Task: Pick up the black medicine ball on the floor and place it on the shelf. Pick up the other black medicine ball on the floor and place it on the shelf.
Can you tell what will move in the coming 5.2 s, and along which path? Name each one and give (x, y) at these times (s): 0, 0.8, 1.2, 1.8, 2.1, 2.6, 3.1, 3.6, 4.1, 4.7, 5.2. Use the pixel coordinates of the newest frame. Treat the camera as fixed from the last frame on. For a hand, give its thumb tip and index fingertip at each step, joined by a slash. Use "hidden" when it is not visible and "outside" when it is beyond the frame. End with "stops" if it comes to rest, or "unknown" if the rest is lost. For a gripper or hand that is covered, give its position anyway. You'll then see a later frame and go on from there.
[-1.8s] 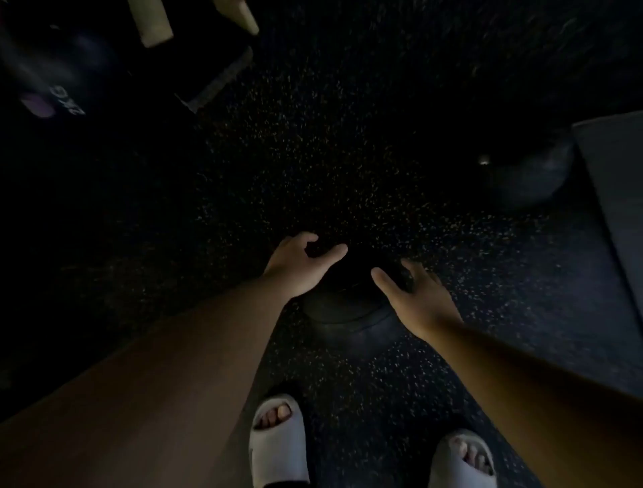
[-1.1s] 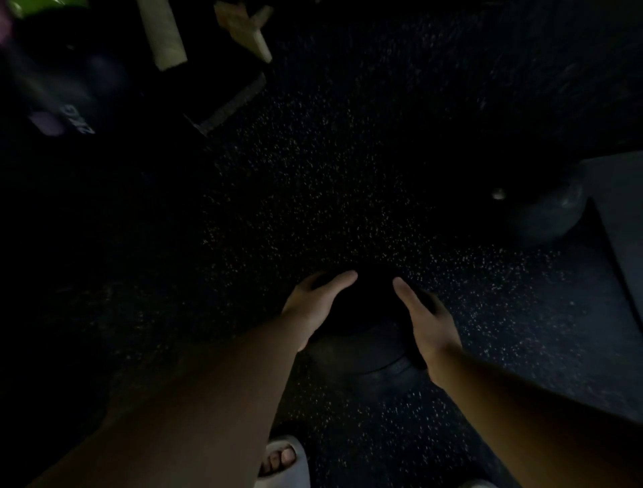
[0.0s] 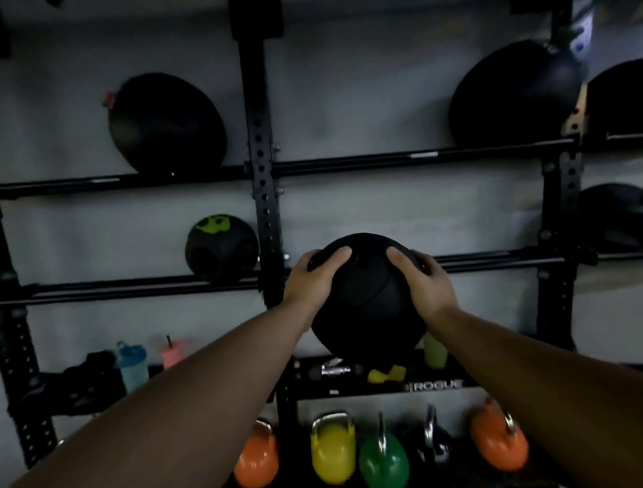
small black medicine ball: (368, 297) (319, 254) (317, 256) (315, 251) stops
small black medicine ball: outside outside outside outside outside outside outside outside outside (543, 467) (435, 249)
left hand: (352, 251)/(338, 254) (324, 236)/(322, 226) (320, 241)/(320, 231) (436, 320)/(420, 305) (574, 413)/(530, 389) outside outside outside outside (524, 421)/(499, 413) (424, 222)/(395, 220)
right hand: (388, 249)/(401, 251) (325, 229)/(329, 224) (320, 232)/(323, 225) (471, 312)/(474, 301) (610, 401)/(614, 391) outside outside outside outside (558, 431)/(571, 432) (449, 222)/(460, 223)

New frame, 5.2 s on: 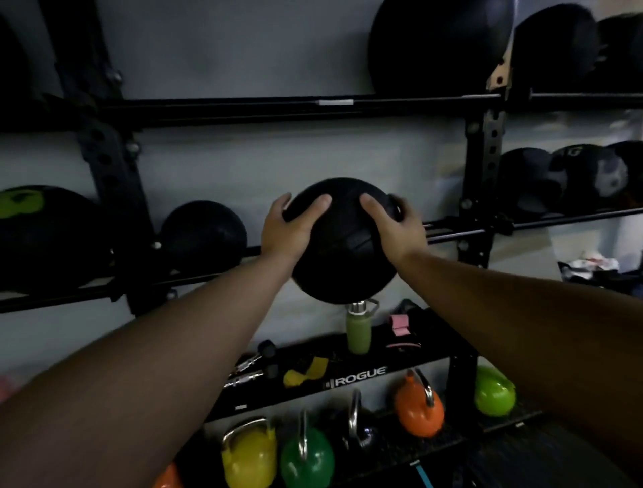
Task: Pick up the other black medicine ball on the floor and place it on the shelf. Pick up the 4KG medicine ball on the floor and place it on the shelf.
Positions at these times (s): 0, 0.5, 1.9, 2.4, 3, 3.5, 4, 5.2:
small black medicine ball: (344, 240) (284, 194) (281, 227) stops
left hand: (328, 197)/(294, 193) (278, 166)/(254, 165) outside unknown
right hand: (363, 196)/(380, 196) (294, 167)/(308, 168) (122, 307)/(152, 300) unknown

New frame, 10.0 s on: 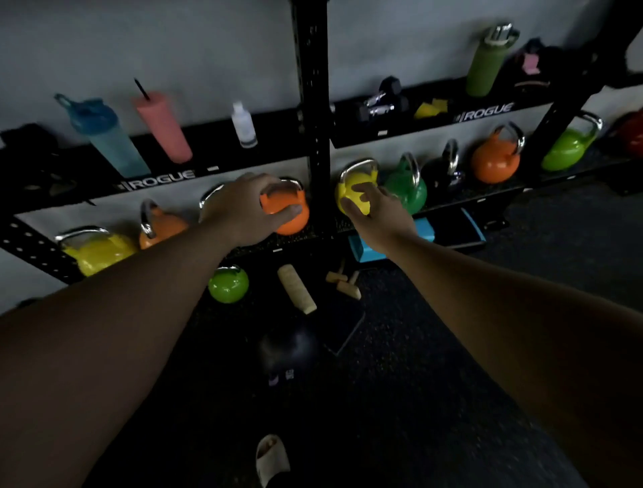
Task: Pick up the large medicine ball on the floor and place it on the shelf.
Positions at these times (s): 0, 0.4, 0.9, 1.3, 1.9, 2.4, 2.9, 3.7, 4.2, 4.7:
large black stitched medicine ball: (288, 347) (288, 347) (288, 347) (283, 339) (290, 301) (398, 146) outside outside outside outside
left hand: (303, 208)/(283, 188) (266, 278)/(256, 265) (257, 327)/(247, 324) (260, 324)/(258, 326) (268, 277)/(264, 269) (363, 123)/(350, 106) outside outside outside outside
right hand: (344, 199)/(353, 189) (295, 272)/(308, 260) (289, 319)/(299, 312) (288, 324)/(305, 310) (304, 287)/(323, 272) (418, 174)/(456, 136) outside outside outside outside

